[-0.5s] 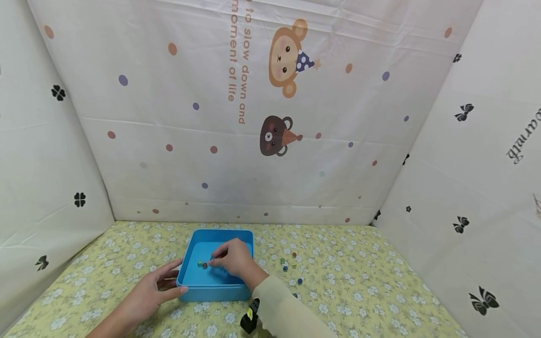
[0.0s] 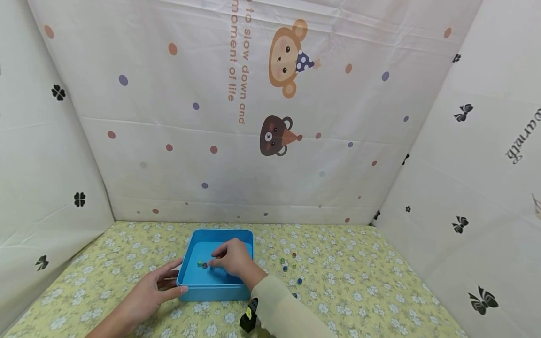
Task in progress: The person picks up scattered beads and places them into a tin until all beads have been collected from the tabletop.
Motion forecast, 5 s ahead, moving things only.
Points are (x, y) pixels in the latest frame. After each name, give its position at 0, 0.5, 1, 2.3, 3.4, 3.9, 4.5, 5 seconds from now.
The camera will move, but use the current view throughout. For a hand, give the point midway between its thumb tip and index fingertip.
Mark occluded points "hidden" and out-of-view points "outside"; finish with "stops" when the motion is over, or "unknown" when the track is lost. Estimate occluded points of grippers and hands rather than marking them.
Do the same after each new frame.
right hand: (209, 264) (210, 259) (220, 254) (272, 258) (294, 273) (299, 280) (300, 285) (300, 286)

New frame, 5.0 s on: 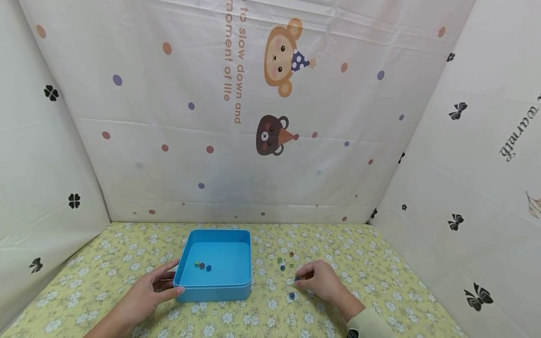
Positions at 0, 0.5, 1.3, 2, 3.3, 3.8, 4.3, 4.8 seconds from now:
dark blue glass bead: (297, 279) (297, 279) (298, 278) (293, 274) (273, 266) (262, 264) (251, 261) (241, 259)
right hand: (297, 285) (297, 286) (298, 285) (292, 281) (272, 270) (261, 269) (250, 266) (241, 264)

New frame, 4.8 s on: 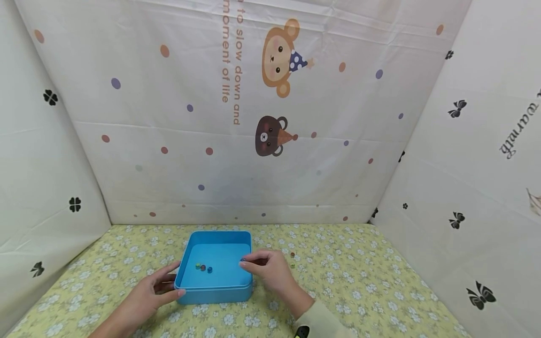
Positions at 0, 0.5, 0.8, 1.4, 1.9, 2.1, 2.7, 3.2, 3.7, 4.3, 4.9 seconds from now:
dark blue glass bead: (242, 260) (234, 258) (230, 257) (221, 253) (216, 255) (215, 255) (212, 258) (211, 260) (211, 260) hidden hidden
right hand: (241, 265) (233, 262) (229, 261) (218, 258) (213, 259) (212, 260) (207, 264) (207, 266) (208, 265) (208, 261) (210, 257)

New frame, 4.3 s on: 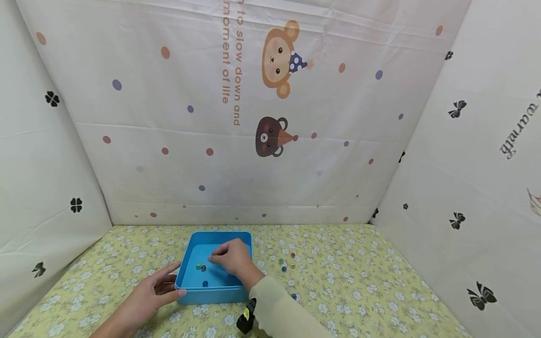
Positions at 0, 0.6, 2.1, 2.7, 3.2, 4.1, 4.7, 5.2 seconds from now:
right hand: (208, 262) (210, 257) (279, 261) (292, 283) (294, 299) (292, 303) stops

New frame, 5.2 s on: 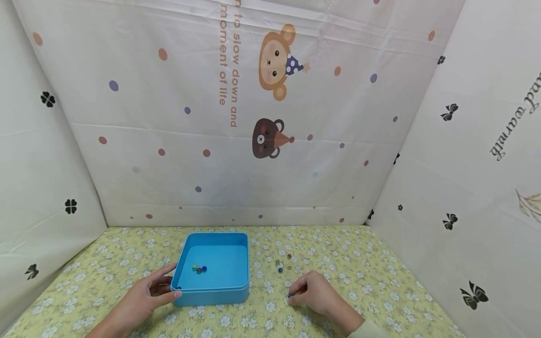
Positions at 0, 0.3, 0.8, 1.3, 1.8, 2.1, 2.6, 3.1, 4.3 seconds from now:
blue glass bead: (290, 296) (288, 295) (278, 289) (268, 283) (258, 275) (251, 271) (238, 266) (227, 260) (204, 261)
right hand: (290, 304) (287, 303) (277, 295) (267, 288) (257, 280) (250, 277) (236, 271) (225, 265) (201, 266)

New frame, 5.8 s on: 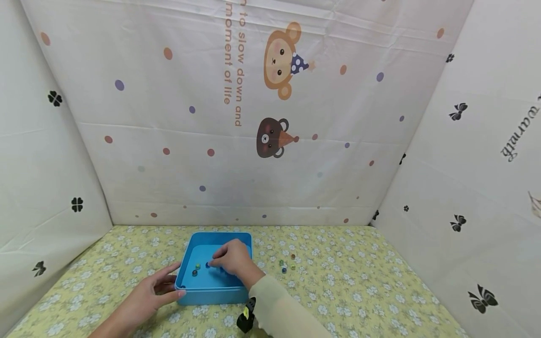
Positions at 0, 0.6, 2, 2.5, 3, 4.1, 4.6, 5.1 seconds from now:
right hand: (210, 264) (212, 260) (272, 243) (288, 243) (292, 254) (293, 261) stops

